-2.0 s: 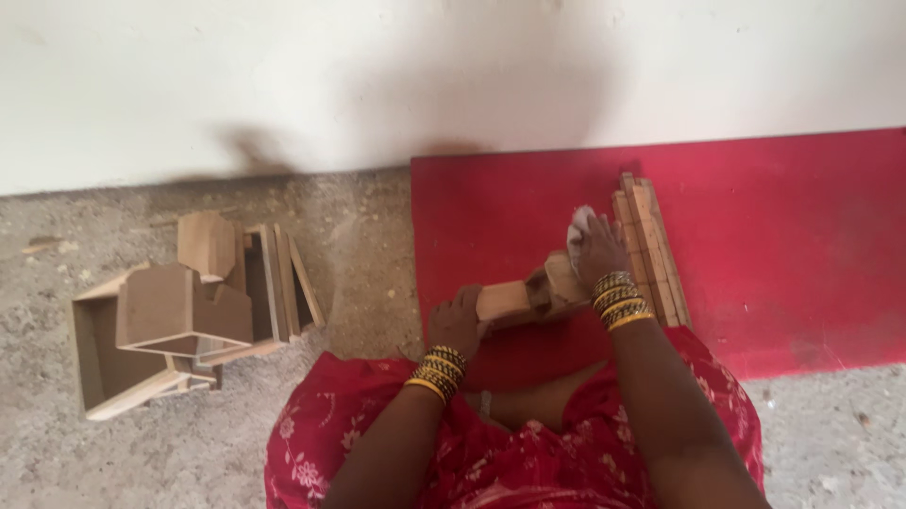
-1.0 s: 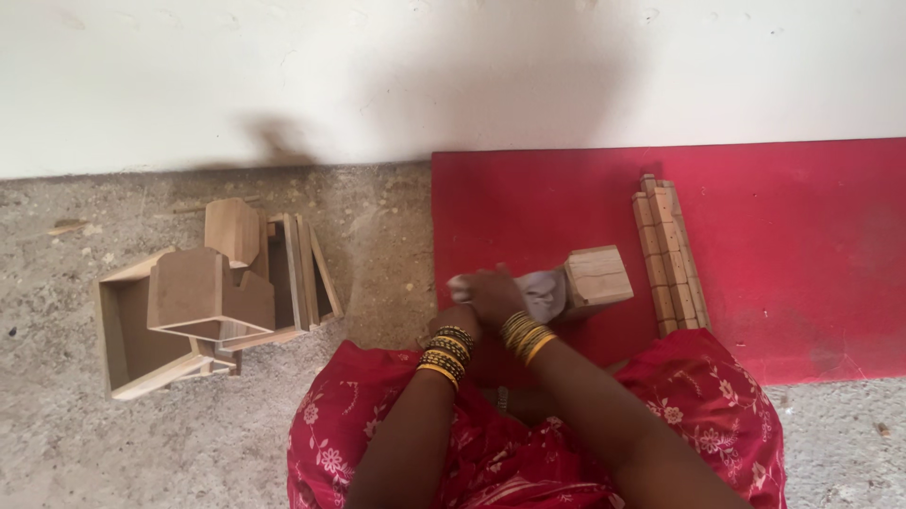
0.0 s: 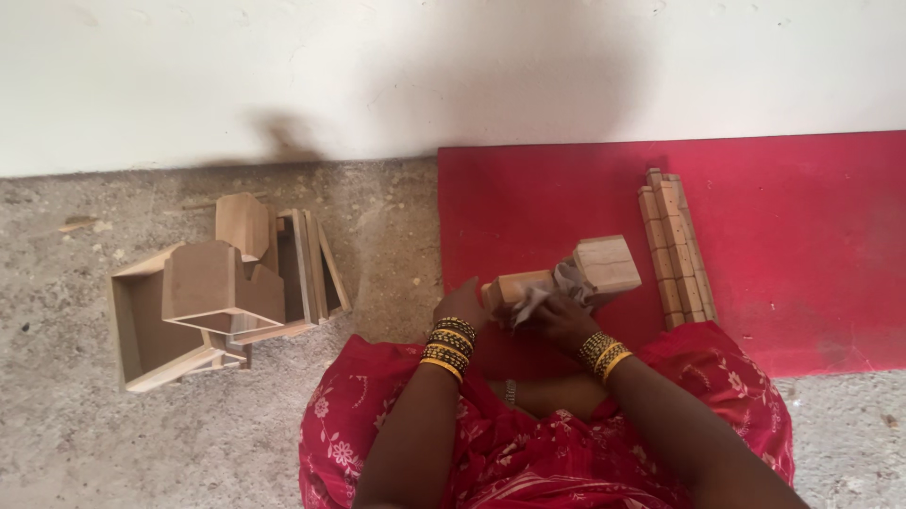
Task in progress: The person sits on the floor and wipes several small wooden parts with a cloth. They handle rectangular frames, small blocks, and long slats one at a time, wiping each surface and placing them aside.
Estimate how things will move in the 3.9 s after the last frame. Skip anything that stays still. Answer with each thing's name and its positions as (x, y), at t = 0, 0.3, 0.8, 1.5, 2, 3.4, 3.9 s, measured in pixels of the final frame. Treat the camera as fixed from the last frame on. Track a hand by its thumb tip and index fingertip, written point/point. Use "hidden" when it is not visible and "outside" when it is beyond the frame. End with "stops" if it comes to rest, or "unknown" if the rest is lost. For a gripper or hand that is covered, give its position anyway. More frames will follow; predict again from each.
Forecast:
pale grey cloth: (549, 291) (529, 269) (541, 270) (549, 286) (552, 300) (611, 251) (608, 272)
left hand: (490, 305)/(472, 277) (507, 311)/(493, 278) (505, 316)/(497, 282) (500, 304)/(494, 290) (522, 321)/(497, 293) (535, 326)/(501, 292) (533, 325)/(499, 293)
right hand: (532, 325)/(522, 316) (528, 294)/(522, 290) (529, 276)/(525, 267) (500, 282)/(495, 262) (555, 302)/(561, 286) (607, 257)/(608, 247) (603, 278)/(603, 269)

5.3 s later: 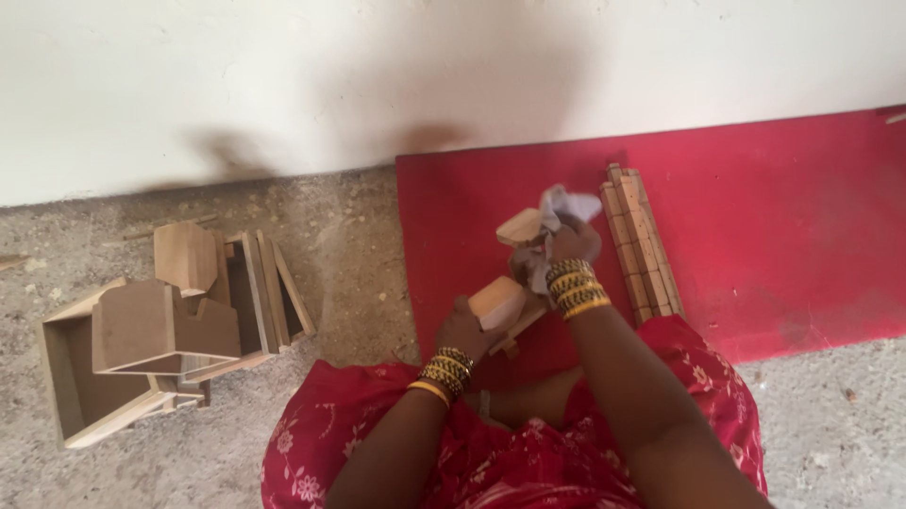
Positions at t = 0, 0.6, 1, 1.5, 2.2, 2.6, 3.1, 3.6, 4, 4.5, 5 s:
pale grey cloth: (561, 215) (558, 213) (569, 291) (548, 259) (551, 241) (544, 267) (549, 267) (554, 271) (542, 338) (520, 343) (572, 291)
wooden toy vehicle with canopy: (515, 277) (518, 279) (521, 281) (524, 299) (528, 302) (518, 306) (524, 306) (513, 308) (403, 222) (309, 249) (312, 259)
left hand: (504, 334)/(467, 306) (504, 336)/(466, 306) (504, 338)/(469, 307) (488, 345)/(473, 309) (491, 346)/(474, 314) (489, 343)/(477, 312) (493, 342)/(479, 313) (503, 337)/(485, 306) (413, 268)/(370, 269) (343, 286)/(299, 299) (402, 304)/(369, 288)
right hand: (559, 226)/(554, 217) (557, 226)/(555, 217) (571, 314)/(583, 288) (549, 266)/(553, 240) (542, 257)/(557, 220) (515, 268)/(528, 265) (574, 252)/(582, 239) (541, 283)/(537, 271) (567, 303)/(562, 305) (514, 357)/(529, 317) (584, 308)/(563, 304)

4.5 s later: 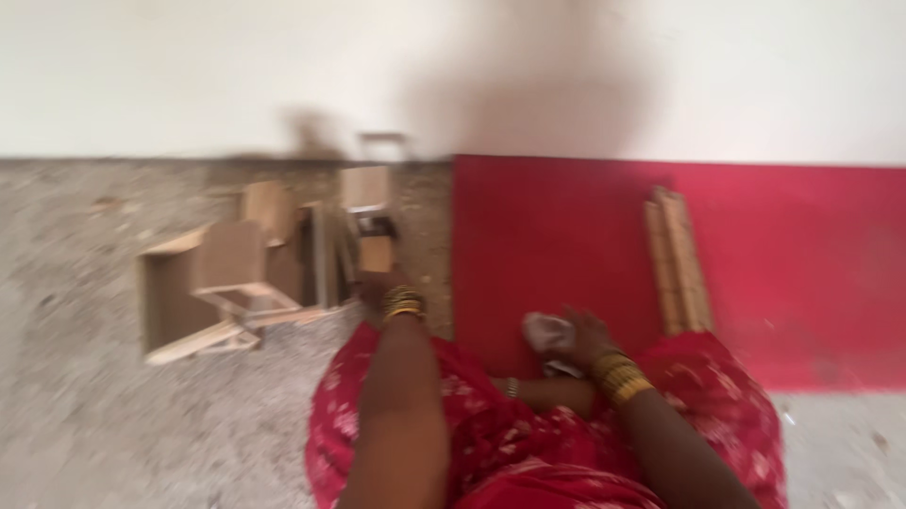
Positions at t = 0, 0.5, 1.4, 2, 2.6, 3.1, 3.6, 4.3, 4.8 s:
pale grey cloth: (551, 339) (607, 297) (690, 282) (668, 284) (669, 266) (558, 292) (490, 276) (485, 275) (524, 308)
grooved wooden slat: (679, 262) (679, 262) (679, 262) (671, 259) (660, 239) (499, 301) (506, 302) (506, 306) (497, 308)
left hand: (395, 262)/(355, 268) (452, 280)/(424, 262) (482, 281)/(466, 272) (487, 284)/(472, 273) (489, 281)/(472, 270) (428, 255)/(456, 256) (434, 264)/(453, 245) (430, 274)/(449, 249) (425, 274)/(441, 249)
right hand: (544, 350)/(562, 317) (618, 314)/(596, 309) (668, 306)/(712, 287) (658, 287)/(680, 300) (654, 282)/(678, 288) (551, 302)/(554, 291) (487, 278)/(485, 275) (483, 279)/(499, 260) (524, 315)/(527, 299)

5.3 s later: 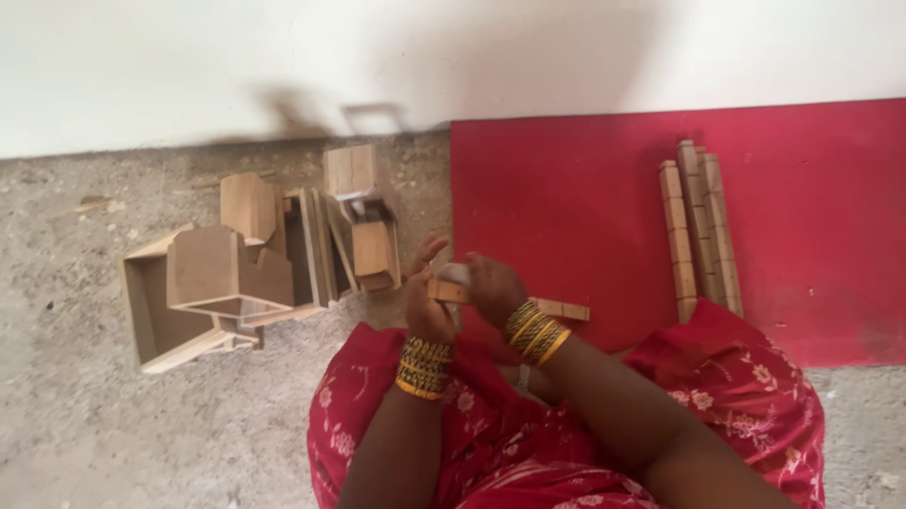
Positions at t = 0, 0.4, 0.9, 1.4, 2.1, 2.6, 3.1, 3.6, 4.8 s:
pale grey cloth: (453, 277) (535, 284) (444, 269) (526, 278) (533, 287) (485, 267) (457, 264) (534, 280) (517, 305)
grooved wooden slat: (510, 301) (506, 305) (511, 305) (503, 305) (504, 301) (495, 306) (520, 317) (509, 309) (449, 271)
left hand: (418, 272)/(438, 241) (424, 274)/(446, 249) (420, 278)/(437, 245) (441, 271)/(449, 249) (446, 269)/(447, 227) (449, 275)/(467, 270) (449, 277)/(458, 237) (445, 270)/(463, 259) (426, 237)/(425, 247)
right hand: (463, 269)/(469, 250) (530, 295)/(538, 264) (453, 273)/(454, 249) (516, 276)/(526, 266) (542, 272)/(533, 292) (484, 272)/(495, 252) (459, 279)/(462, 258) (536, 260)/(532, 275) (501, 328)/(514, 303)

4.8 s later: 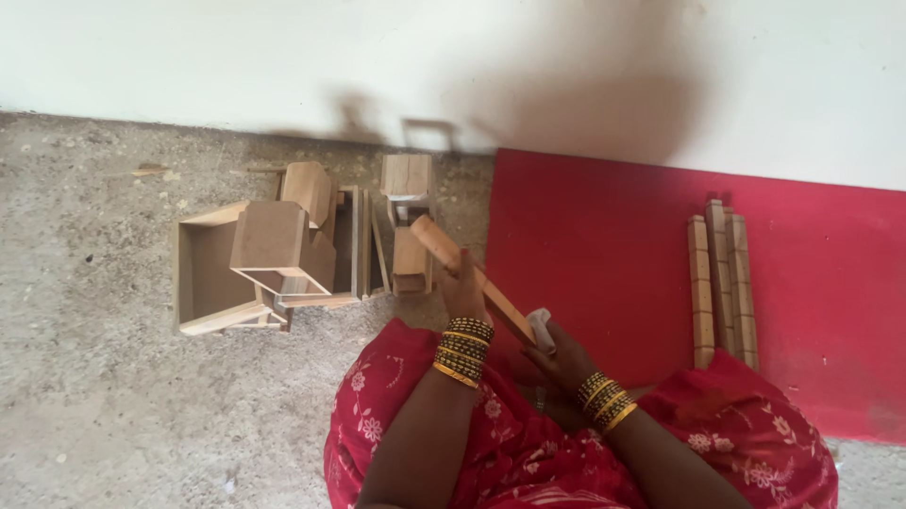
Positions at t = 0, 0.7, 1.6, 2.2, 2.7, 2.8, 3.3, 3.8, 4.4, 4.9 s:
pale grey cloth: (541, 329) (577, 277) (567, 324) (578, 293) (511, 283) (556, 309) (503, 282) (564, 303) (524, 314) (524, 302)
grooved wooden slat: (481, 286) (448, 222) (461, 226) stops
grooved wooden slat: (701, 290) (701, 290) (512, 309) (528, 292) (549, 294) (543, 295) (555, 305) (535, 306) (558, 317) (564, 317)
left hand: (466, 249)/(460, 260) (477, 257)/(466, 250) (437, 249)/(448, 255) (431, 252)/(445, 275) (449, 254)/(470, 233) (443, 257)/(460, 235) (493, 270)/(482, 230) (444, 260)/(458, 252) (486, 273)/(497, 244) (490, 263)/(496, 240)
right hand: (523, 349)/(537, 328) (572, 276)/(577, 276) (565, 338)/(556, 324) (585, 274)/(592, 271) (489, 266)/(489, 254) (514, 270)/(506, 266) (507, 288)/(495, 280) (566, 278)/(560, 286) (522, 295)/(513, 287) (512, 298)/(511, 286)

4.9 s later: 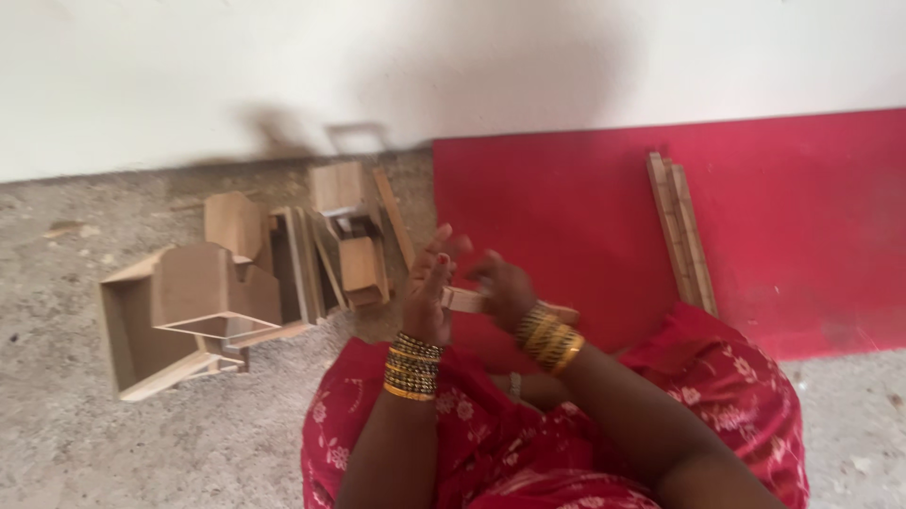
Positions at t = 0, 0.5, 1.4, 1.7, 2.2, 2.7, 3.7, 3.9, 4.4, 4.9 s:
pale grey cloth: (486, 288) (539, 297) (533, 295) (513, 313) (520, 297) (497, 292) (443, 278) (442, 289) (536, 288) (469, 294)
grooved wooden slat: (510, 307) (512, 301) (469, 301) (454, 245) (423, 227) stops
grooved wooden slat: (692, 239) (692, 239) (692, 239) (692, 239) (692, 239) (681, 226) (515, 303) (524, 303) (512, 292) (510, 290)
left hand: (439, 259)/(443, 233) (436, 266)/(430, 238) (372, 267)/(385, 252) (359, 272)/(372, 262) (366, 271)/(383, 257) (378, 266)/(397, 255) (421, 257)/(423, 230) (421, 262)/(424, 234) (421, 252)/(426, 236) (432, 272)/(432, 234)
right hand: (473, 286)/(470, 275) (543, 272)/(528, 286) (539, 268)/(531, 288) (515, 255)/(501, 268) (502, 252)/(500, 251) (675, 272)/(689, 268) (446, 278)/(450, 267) (445, 279)/(447, 273) (545, 263)/(535, 294) (461, 293)/(472, 275)

